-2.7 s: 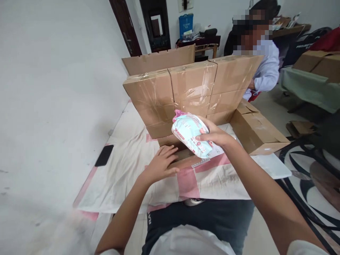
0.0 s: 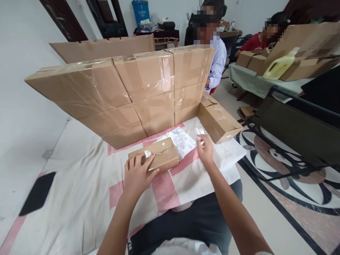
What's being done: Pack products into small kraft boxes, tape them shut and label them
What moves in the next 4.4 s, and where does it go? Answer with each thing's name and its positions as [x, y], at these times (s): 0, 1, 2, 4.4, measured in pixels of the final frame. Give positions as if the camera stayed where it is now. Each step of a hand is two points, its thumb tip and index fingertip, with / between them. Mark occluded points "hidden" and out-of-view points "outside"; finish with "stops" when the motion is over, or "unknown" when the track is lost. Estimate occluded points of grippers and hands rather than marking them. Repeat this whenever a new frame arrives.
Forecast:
right hand: [197, 140]/[194, 136] [202, 131]/[202, 133] [202, 136]/[210, 141] [196, 136]/[205, 146]

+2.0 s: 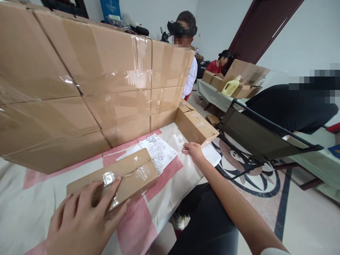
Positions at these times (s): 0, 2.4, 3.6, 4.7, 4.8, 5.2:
small kraft box with taped seam: [117, 183] [126, 181] [124, 200] [120, 188] [121, 188] [120, 186]
strip of clear tape: [182, 144] [181, 143] [113, 198] [118, 178] [119, 178] [119, 175]
left hand: [120, 201]/[115, 177] [117, 194]/[118, 181] unknown
right hand: [183, 143]/[191, 148] [180, 144]/[190, 156] [107, 232]/[142, 221] [131, 191]/[127, 170] stops

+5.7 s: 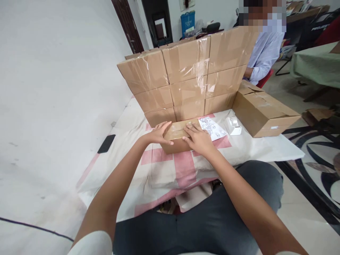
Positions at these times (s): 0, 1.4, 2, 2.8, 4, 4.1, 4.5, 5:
left hand: [174, 145]/[172, 123] [221, 166]/[224, 166] [220, 150]/[215, 132] [221, 144]/[215, 137] [211, 137]/[212, 142] [212, 136]/[212, 141] [211, 135]/[210, 141] [210, 137]/[209, 144]
right hand: [184, 137]/[184, 129] [217, 122]/[215, 123] [214, 132]/[213, 134] [210, 137]/[211, 137] [212, 135]/[209, 134] [211, 134]/[210, 133] [209, 133]/[210, 132] [213, 136]/[211, 136]

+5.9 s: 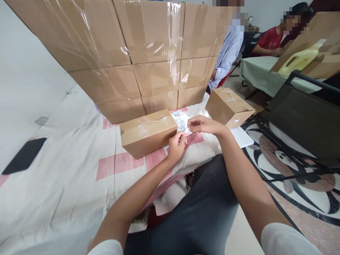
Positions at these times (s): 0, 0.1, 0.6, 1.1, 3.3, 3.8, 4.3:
small kraft box with taped seam: [148, 133] [148, 133] [148, 133] [148, 133] [145, 140] stops
small white label sticker: [189, 130] [189, 129] [199, 122] [198, 117] [172, 146] [169, 145] [167, 141]
left hand: [186, 134]/[187, 139] [187, 135]/[188, 140] [191, 137]/[192, 142] [201, 121]/[197, 118] [143, 122]/[140, 126] [143, 122]/[141, 126] [143, 122]/[137, 125]
right hand: [191, 132]/[192, 132] [192, 132]/[194, 132] [202, 128]/[204, 128] [204, 124]/[206, 125] [176, 145]/[172, 145] [171, 145]/[164, 144] [167, 146]/[163, 135]

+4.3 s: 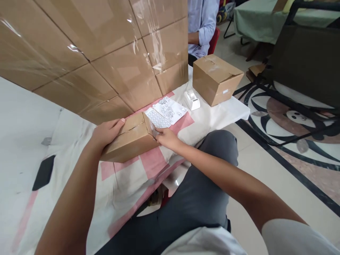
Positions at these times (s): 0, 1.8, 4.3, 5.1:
small kraft box with taped seam: [129, 138] [238, 94] hidden hidden
small kraft box with notched flaps: hidden hidden [80, 85] outside
left hand: [124, 120]/[123, 124] [128, 143]/[134, 144] unknown
right hand: [156, 137]/[151, 127] [231, 111]/[279, 89] [57, 92]/[71, 89] outside

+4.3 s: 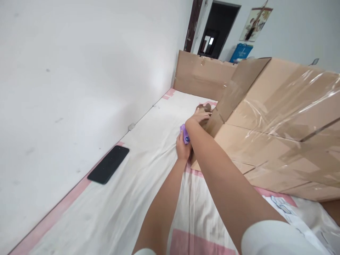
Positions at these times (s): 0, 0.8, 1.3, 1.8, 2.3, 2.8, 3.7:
small kraft box with notched flaps: [203, 117] [227, 177] outside hidden hidden outside outside
right hand: [184, 109]/[190, 112] [234, 252]/[194, 254] unknown

